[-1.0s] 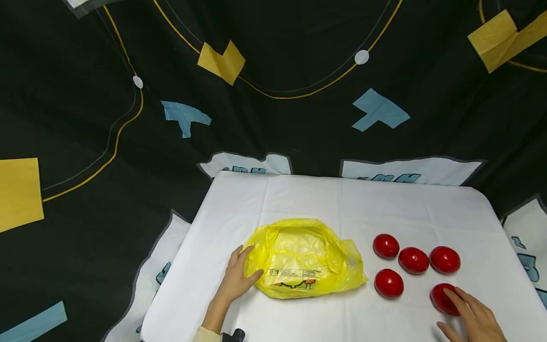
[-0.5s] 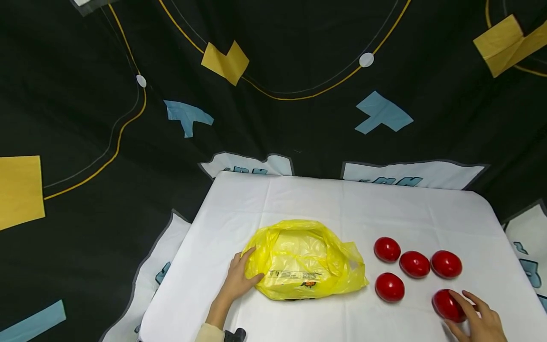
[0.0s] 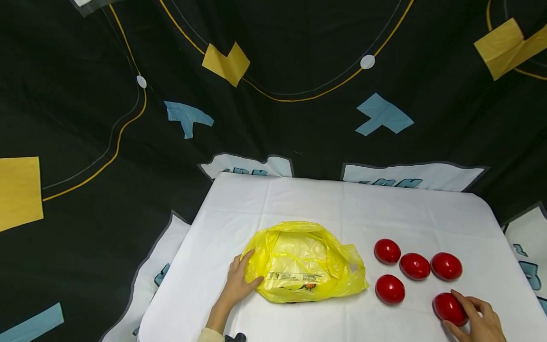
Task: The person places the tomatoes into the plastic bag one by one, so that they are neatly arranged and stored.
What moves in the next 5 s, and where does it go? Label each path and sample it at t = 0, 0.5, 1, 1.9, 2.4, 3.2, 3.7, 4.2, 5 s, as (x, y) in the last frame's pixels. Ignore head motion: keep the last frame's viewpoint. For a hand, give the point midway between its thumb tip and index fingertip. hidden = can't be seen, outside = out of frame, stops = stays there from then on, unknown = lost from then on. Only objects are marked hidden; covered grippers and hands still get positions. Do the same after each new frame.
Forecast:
red tomato: (450, 309) (447, 308) (444, 304) (398, 282) (359, 272) (318, 267) (295, 269) (287, 275) (281, 280)
right hand: (435, 306) (432, 306) (429, 302) (385, 282) (348, 270) (307, 265) (285, 268) (277, 273) (271, 278)

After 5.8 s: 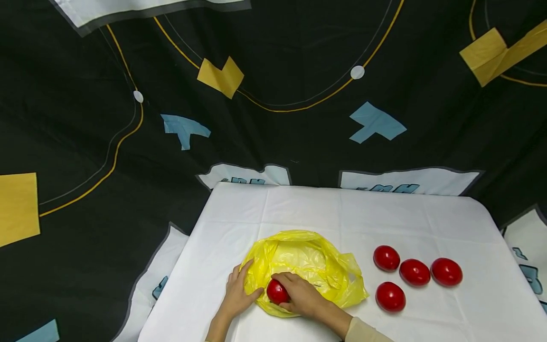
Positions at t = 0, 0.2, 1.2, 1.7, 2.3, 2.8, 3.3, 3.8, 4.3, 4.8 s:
red tomato: (391, 296) (391, 296) (391, 296) (391, 296) (391, 297) (390, 297) (392, 297) (389, 291) (366, 285) (345, 280)
right hand: (268, 289) (268, 288) (305, 258) (354, 266) (372, 293) (377, 298) (380, 298) (376, 290) (353, 282) (333, 278)

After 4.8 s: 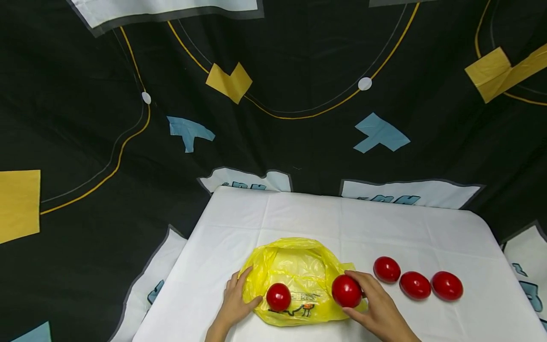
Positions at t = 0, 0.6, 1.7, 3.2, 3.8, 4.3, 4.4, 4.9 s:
red tomato: (346, 291) (319, 291) (299, 298) stops
right hand: (334, 289) (308, 289) (288, 297) (292, 290) (348, 279) (409, 292) (419, 291) (435, 279)

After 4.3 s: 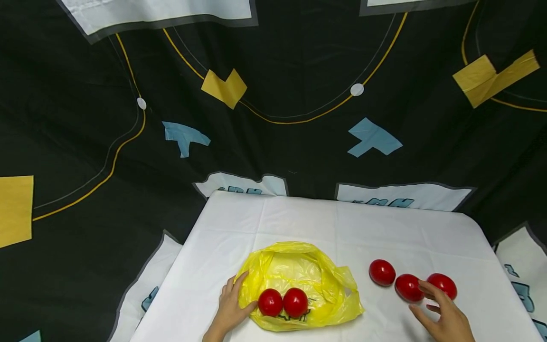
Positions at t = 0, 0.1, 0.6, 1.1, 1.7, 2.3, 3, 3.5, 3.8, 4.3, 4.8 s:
red tomato: (442, 287) (442, 287) (442, 287) (441, 288) (445, 289) (450, 289) (409, 271) (347, 281) (331, 289) (323, 300) (321, 305)
right hand: (404, 295) (414, 294) (430, 281) (427, 284) (432, 288) (439, 286) (398, 270) (336, 279) (320, 288) (314, 298) (311, 305)

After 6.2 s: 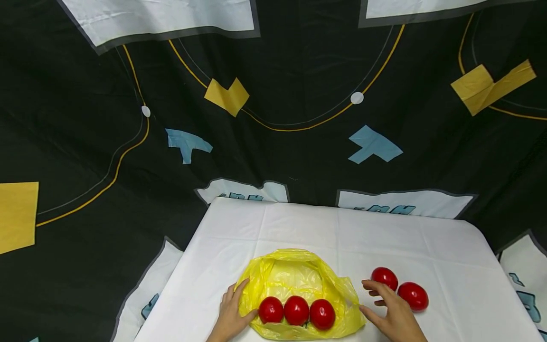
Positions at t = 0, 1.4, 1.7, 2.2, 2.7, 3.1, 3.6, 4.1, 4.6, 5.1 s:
red tomato: (413, 296) (413, 296) (413, 297) (415, 297) (409, 284) (368, 274) (336, 273) (304, 278) (289, 282) (280, 287)
right hand: (351, 294) (400, 293) (402, 293) (404, 294) (396, 281) (357, 270) (325, 271) (295, 276) (280, 280) (272, 284)

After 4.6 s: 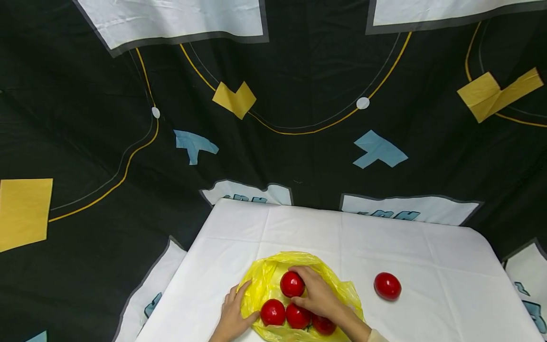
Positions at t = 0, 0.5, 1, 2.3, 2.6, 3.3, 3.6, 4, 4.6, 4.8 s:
red tomato: (292, 284) (283, 289) stops
right hand: (283, 282) (274, 286) (274, 287) (272, 288) (273, 288) (274, 286) (277, 283) (292, 273) (354, 269) (372, 273)

